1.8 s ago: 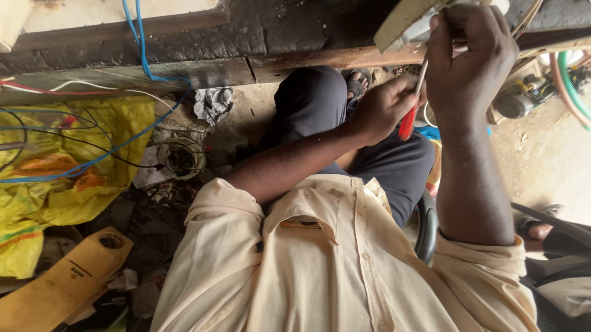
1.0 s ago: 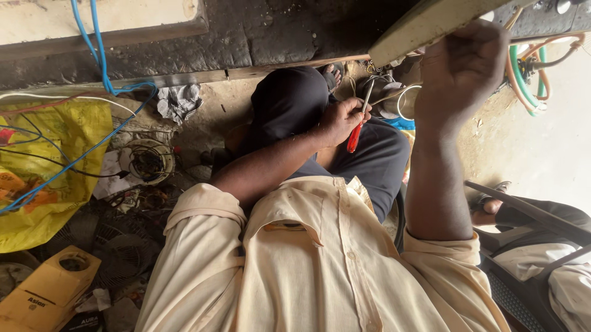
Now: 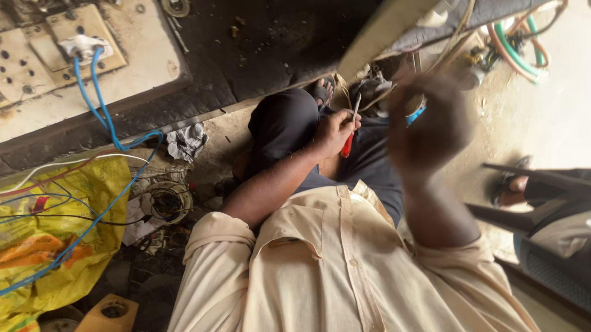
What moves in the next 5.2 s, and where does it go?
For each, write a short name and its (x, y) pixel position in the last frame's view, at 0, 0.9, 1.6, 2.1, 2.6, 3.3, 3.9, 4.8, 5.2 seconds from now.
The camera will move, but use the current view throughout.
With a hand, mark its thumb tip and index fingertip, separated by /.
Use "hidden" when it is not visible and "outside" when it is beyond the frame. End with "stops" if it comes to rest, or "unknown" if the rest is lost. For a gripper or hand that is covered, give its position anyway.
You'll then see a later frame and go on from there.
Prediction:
red-handled screwdriver: (352, 126) (352, 125) (330, 146) (290, 49) outside stops
push-button switch assembly: hidden outside (447, 16) (428, 48) (430, 57) (425, 68) (423, 68) (428, 65) (438, 62)
left hand: (353, 122)/(357, 118) (353, 123)/(358, 118) (329, 158)/(342, 140) outside (291, 67)/(310, 35) (389, 69)/(415, 67) (384, 73)/(413, 74) (389, 70)/(416, 70) (403, 65)/(433, 62)
right hand: (390, 89)/(408, 76) (435, 9)/outside (457, 24)/outside (442, 53)/(474, 4) (450, 56)/(466, 17) outside outside outside outside

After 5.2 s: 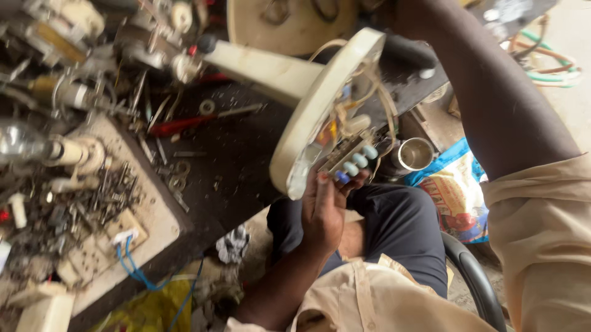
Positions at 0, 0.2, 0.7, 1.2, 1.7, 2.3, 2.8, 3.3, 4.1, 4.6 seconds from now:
push-button switch assembly: (349, 159) (364, 155) (334, 157) (335, 151) (336, 156) (335, 154) (338, 156) (339, 155) (338, 158) (338, 162)
wooden-handled paintbrush: hidden hidden hidden (472, 176) (441, 119) (473, 148) (475, 134) (446, 153) (476, 195) (486, 132)
left hand: (324, 172)/(347, 159) (336, 172)/(353, 152) (345, 178)/(327, 146) (347, 169)/(327, 142) (346, 170)/(330, 148) (346, 170)/(327, 147) (348, 173)/(330, 148) (349, 176)/(331, 149) (345, 178)/(328, 152) (340, 183)/(328, 158)
right hand: (397, 27)/(404, 20) (383, 31)/(391, 26) (446, 16)/(460, 11) (438, 173)/(433, 153) (418, 128)/(408, 121) (419, 138)/(400, 128) (432, 130)/(416, 122) (426, 149)/(413, 141) (423, 185)/(427, 165) (440, 141)/(450, 131)

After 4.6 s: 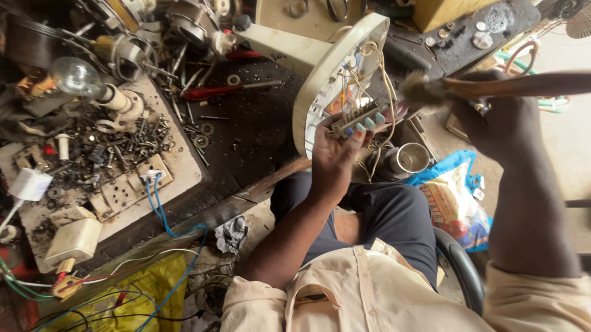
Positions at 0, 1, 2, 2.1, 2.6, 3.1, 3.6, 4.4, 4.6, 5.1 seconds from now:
push-button switch assembly: (357, 121) (362, 122) (343, 122) (347, 121) (345, 131) (343, 130) (341, 135) (337, 135) (333, 132) (332, 129)
wooden-handled paintbrush: (485, 88) (431, 119) (454, 125) (455, 117) (439, 108) (447, 120) (423, 143) (470, 132) (476, 173) (392, 213)
left hand: (358, 137)/(347, 119) (346, 129)/(369, 122) (329, 124)/(341, 117) (333, 126)/(342, 122) (315, 124)/(346, 115) (316, 125)/(346, 108) (312, 127)/(339, 112) (302, 126)/(339, 123) (305, 128)/(336, 120) (333, 141)/(342, 129)
right hand: (446, 103)/(455, 94) (407, 149)/(391, 121) (414, 137)/(427, 115) (411, 127)/(427, 107) (393, 121)/(400, 95) (428, 133)/(425, 115) (403, 144)/(402, 129) (426, 142)/(446, 125) (454, 177)/(463, 168) (387, 217)/(383, 209)

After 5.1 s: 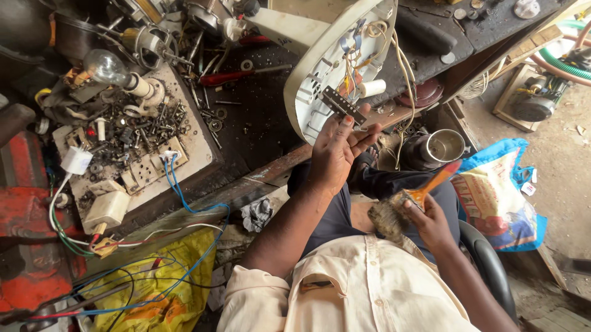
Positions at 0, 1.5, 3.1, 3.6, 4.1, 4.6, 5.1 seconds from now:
push-button switch assembly: (344, 105) (315, 128) (315, 128) (315, 128) (312, 125) (323, 133) (328, 122)
cream table fan base with neck: (340, 66) (300, 94) (312, 84) stops
wooden-handled paintbrush: (415, 198) (391, 196) (442, 136) outside outside stops
left hand: (347, 119)/(358, 106) (273, 141)/(253, 126) (330, 196)/(327, 184) (326, 203)/(324, 193) (336, 190)/(334, 179) (339, 170)/(302, 137) (325, 146)/(302, 107)
right hand: (409, 201)/(406, 193) (396, 199)/(391, 192) (441, 149)/(453, 127) outside (323, 141)/(330, 109) (335, 143)/(330, 115) (342, 153)/(341, 109)

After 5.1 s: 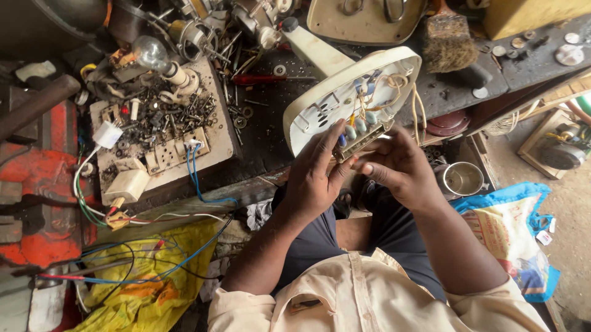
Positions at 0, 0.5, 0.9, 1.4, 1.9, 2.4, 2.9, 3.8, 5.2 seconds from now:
push-button switch assembly: (364, 136) (365, 140) (365, 134) (366, 134) (362, 137) (361, 137) (361, 132) (366, 135) (348, 150)
left hand: (355, 158)/(342, 118) (350, 164)/(351, 120) (350, 162)/(346, 117) (338, 153)/(348, 121) (344, 158)/(350, 119) (349, 159)/(340, 117) (346, 160)/(345, 120) (340, 162)/(331, 131) (325, 175)/(313, 148)
right hand: (368, 168)/(373, 126) (376, 145)/(385, 113) (381, 147)/(382, 107) (382, 143)/(373, 109) (377, 145)/(364, 117) (374, 145)/(358, 120) (376, 144)/(381, 99) (518, 99)/(540, 85) outside

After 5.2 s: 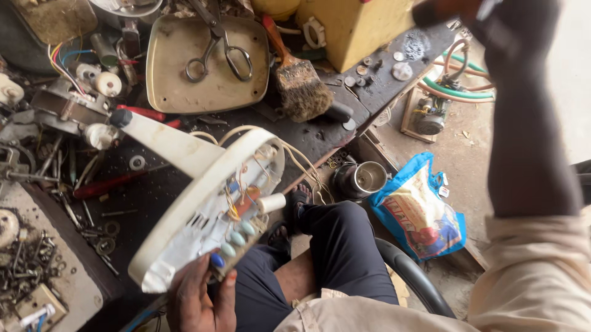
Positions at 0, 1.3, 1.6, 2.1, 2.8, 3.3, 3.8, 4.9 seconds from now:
push-button switch assembly: (237, 243) (231, 252) (228, 253) (240, 244) (227, 252) (240, 266) (276, 326) (241, 221)
oil bottle with red nozzle: (452, 9) (377, 94) (371, 90) (373, 80) (360, 97) (380, 81) hidden (380, 150)
left hand: (230, 276)/(202, 256) (226, 285)/(196, 267) (223, 283)/(194, 267) (238, 279)/(207, 265) (230, 281)/(204, 267) (246, 302)/(219, 292) outside/(213, 315) (230, 254)/(219, 236)
right hand: (463, 45)/(477, 3) (355, 97)/(394, 89) (346, 97)/(386, 76) (369, 91)/(366, 86) (359, 114)/(361, 100) (382, 99)/(383, 91) (398, 101)/(401, 88) (368, 170)/(378, 150)

